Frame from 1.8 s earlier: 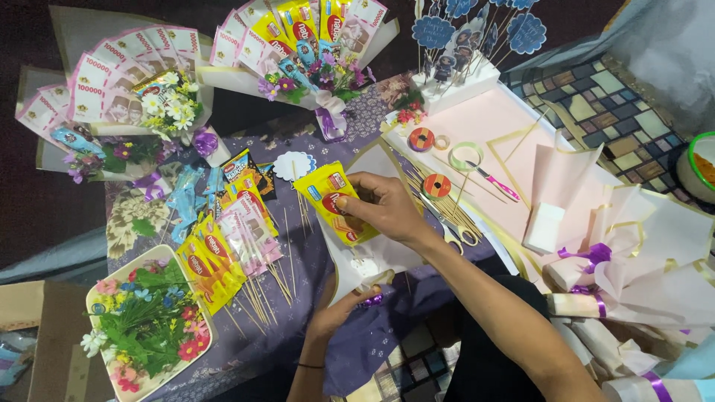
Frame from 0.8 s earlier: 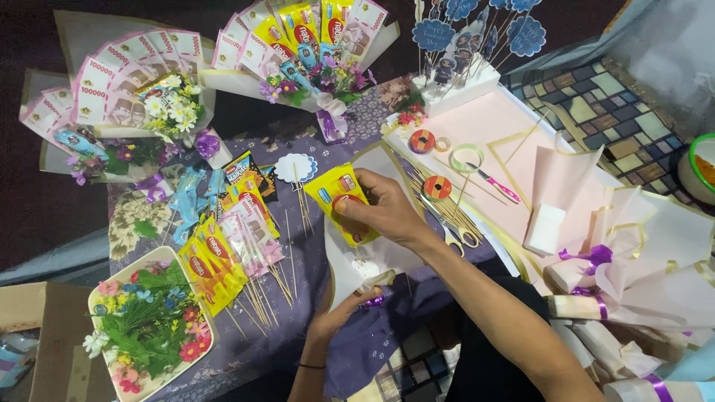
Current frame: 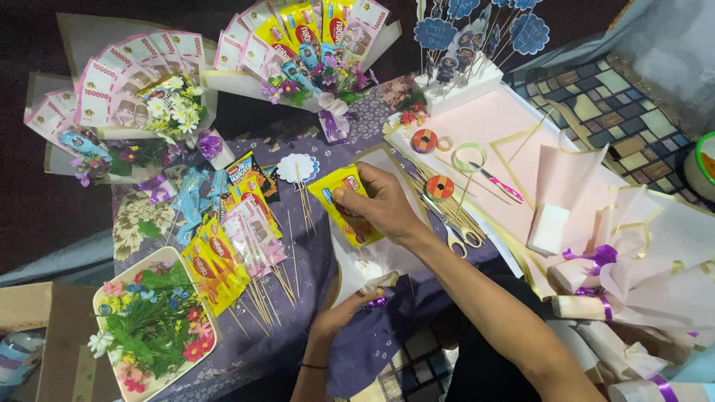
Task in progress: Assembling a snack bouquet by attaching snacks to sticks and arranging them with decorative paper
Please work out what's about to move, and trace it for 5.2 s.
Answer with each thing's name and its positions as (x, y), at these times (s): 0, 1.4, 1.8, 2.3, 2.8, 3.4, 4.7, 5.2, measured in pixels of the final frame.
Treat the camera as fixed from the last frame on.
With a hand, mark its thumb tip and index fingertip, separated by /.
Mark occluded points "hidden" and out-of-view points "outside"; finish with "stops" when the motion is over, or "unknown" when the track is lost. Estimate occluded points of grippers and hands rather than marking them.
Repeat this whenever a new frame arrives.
white gold-edged bouquet wrapper with purple ribbon: (372, 256) (370, 256) (370, 255) (362, 250) (352, 245) (365, 252) stops
yellow Nabati wafer packet on a stick: (349, 207) (341, 214) (343, 214) (332, 209) (324, 207) (343, 208) (349, 208) (349, 207)
left hand: (377, 293)/(378, 277) (377, 291)/(381, 283) (376, 291)/(377, 293) (371, 289)/(370, 286) (366, 287)/(362, 266) (372, 295)/(371, 287) (372, 295)/(368, 284) (370, 293)/(365, 284)
right hand: (338, 197)/(346, 196) (327, 204)/(328, 201) (326, 205)/(330, 204) (339, 194)/(337, 151) (338, 204)/(333, 183) (341, 194)/(340, 190) stops

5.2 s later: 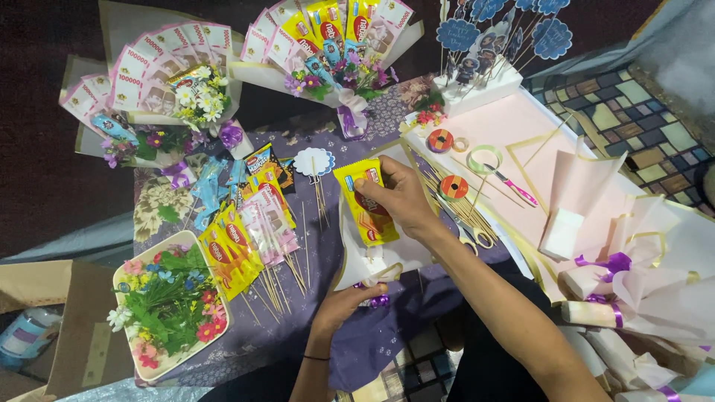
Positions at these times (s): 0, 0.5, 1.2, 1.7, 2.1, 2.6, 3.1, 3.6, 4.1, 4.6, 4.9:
white gold-edged bouquet wrapper with purple ribbon: (378, 252) (377, 251) (374, 252) (375, 253) (375, 252) (374, 252) (372, 249) (360, 229) (361, 223) (379, 247) (379, 249)
yellow Nabati wafer packet on a stick: (368, 203) (366, 204) (366, 207) (362, 209) (361, 210) (361, 212) (360, 211) (340, 197) (337, 195) (370, 212) (369, 214)
left hand: (382, 290)/(377, 281) (379, 291)/(376, 284) (379, 291)/(378, 289) (379, 292)/(379, 283) (378, 290)/(379, 283) (378, 291)/(379, 277) (377, 289)/(380, 282) (369, 281)/(369, 259) (369, 276)/(363, 257) (381, 285)/(368, 257) (381, 286)/(360, 257)
right hand: (358, 187)/(363, 183) (358, 187)/(366, 186) (356, 191)/(367, 191) (351, 194)/(366, 195) (349, 196)/(361, 197) (349, 198)/(361, 200) (350, 196)/(357, 198) (381, 173)/(376, 156) (391, 171)/(392, 145) (365, 198)/(361, 183) (362, 200)/(361, 194)

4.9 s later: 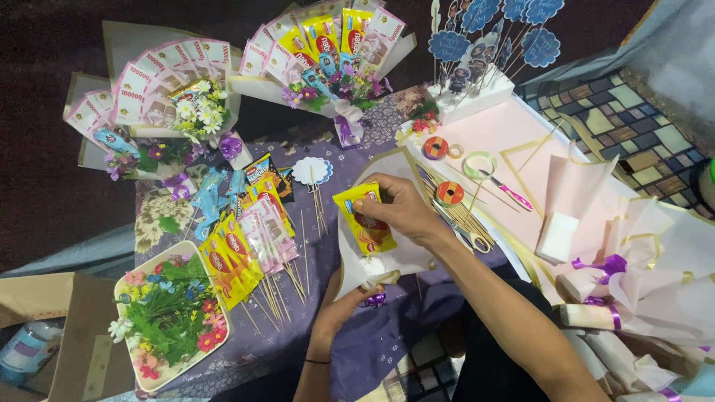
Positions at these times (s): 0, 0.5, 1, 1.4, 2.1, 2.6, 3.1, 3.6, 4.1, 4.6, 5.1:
white gold-edged bouquet wrapper with purple ribbon: (377, 256) (375, 256) (375, 256) (375, 256) (345, 218) (331, 211) (295, 186) (174, 159) (170, 161) (186, 158) (228, 182)
yellow Nabati wafer packet on a stick: (365, 220) (365, 221) (365, 221) (366, 222) (324, 194) (312, 190) (268, 168) (138, 144) (124, 150) (142, 142) (187, 158)
blue scalloped greeting topper with white back: (311, 170) (311, 170) (311, 170) (311, 170) (311, 170) (311, 170) (311, 170) (311, 170) (311, 170) (302, 173) (339, 123)
left hand: (379, 292)/(358, 264) (378, 290)/(376, 279) (377, 290)/(373, 277) (378, 289)/(370, 274) (354, 273)/(346, 254) (346, 264)/(343, 244) (323, 243)/(313, 230) (219, 217)/(207, 206) (223, 217)/(202, 202) (231, 213)/(222, 219) (268, 232)/(263, 224)
right hand: (358, 207)/(358, 201) (354, 204)/(361, 203) (354, 205)/(361, 204) (354, 204)/(363, 204) (395, 166)/(389, 145) (408, 161)/(400, 151) (395, 172)/(389, 165) (358, 209)/(355, 207) (319, 214)/(321, 212) (323, 205)/(327, 213) (367, 178)/(363, 167)

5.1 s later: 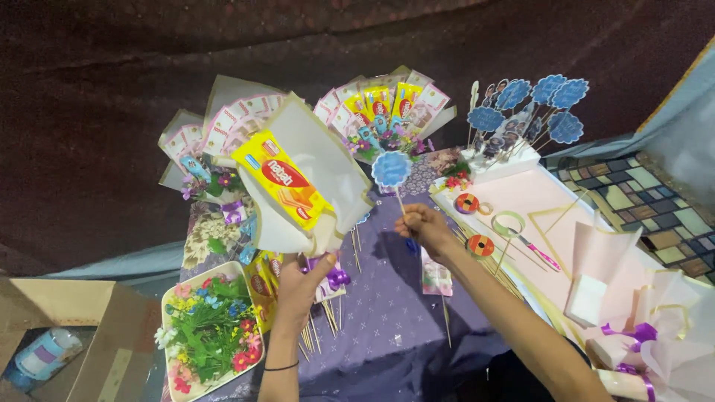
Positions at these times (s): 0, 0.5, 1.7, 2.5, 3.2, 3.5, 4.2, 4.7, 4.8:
white gold-edged bouquet wrapper with purple ribbon: (311, 203) (368, 251) (414, 273) (411, 271) (402, 269) (393, 270) (404, 284) (397, 308) (396, 308)
yellow Nabati wafer packet on a stick: (284, 181) (345, 227) (395, 247) (392, 246) (382, 248) (374, 248) (384, 261) (376, 276) (375, 277)
blue scalloped greeting topper with white back: (391, 170) (482, 157) (477, 173) (477, 179) (520, 177) (540, 177) (508, 198) (473, 223) (470, 224)
left hand: (340, 246)/(328, 243) (388, 311)/(374, 283) (425, 325)/(417, 300) (419, 323)/(412, 302) (409, 322)/(400, 306) (402, 321)/(392, 303) (406, 328)/(392, 300) (380, 356)/(366, 329) (379, 353)/(366, 328)
right hand: (408, 218)/(403, 210) (476, 212)/(464, 201) (474, 202)/(460, 198) (473, 197)/(471, 194) (511, 190)/(513, 184) (530, 186)/(539, 169) (502, 203)/(507, 193) (462, 228)/(467, 218) (458, 230)/(464, 219)

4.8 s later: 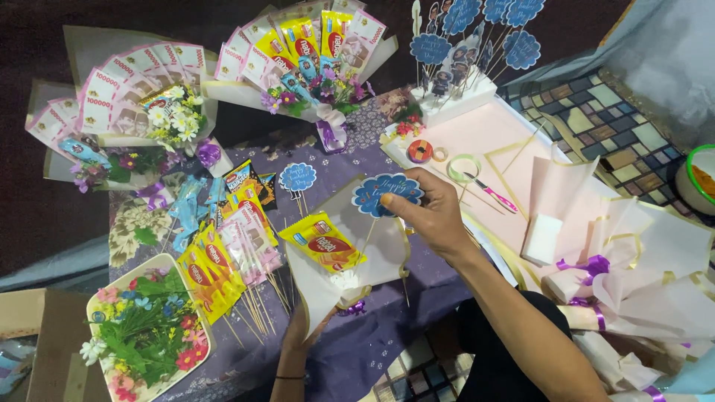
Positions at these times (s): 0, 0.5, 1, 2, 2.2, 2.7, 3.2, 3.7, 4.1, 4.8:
white gold-edged bouquet wrapper with purple ribbon: (349, 272) (346, 258) (346, 251) (344, 242) (343, 243) (343, 243) (345, 252) (346, 273) (344, 286) (346, 287)
yellow Nabati wafer packet on a stick: (323, 243) (323, 231) (322, 228) (321, 217) (321, 219) (319, 220) (326, 228) (318, 242) (316, 264) (320, 266)
blue scalloped greeting topper with white back: (388, 194) (383, 192) (382, 188) (388, 178) (387, 179) (384, 181) (377, 186) (375, 197) (378, 221) (374, 227)
left hand: (334, 322)/(320, 297) (358, 314)/(356, 297) (358, 304)/(359, 286) (354, 298)/(353, 277) (355, 298)/(359, 282) (355, 298)/(358, 285) (362, 312)/(360, 287) (359, 310)/(364, 302) (355, 307)/(361, 295) (357, 305)/(363, 293)
right hand: (380, 200)/(387, 186) (381, 200)/(383, 183) (381, 193)/(382, 180) (387, 182)/(389, 172) (386, 184)/(387, 172) (383, 184)/(385, 174) (376, 189)/(376, 180) (375, 202)/(375, 193) (377, 223)/(378, 217) (372, 228)/(372, 224)

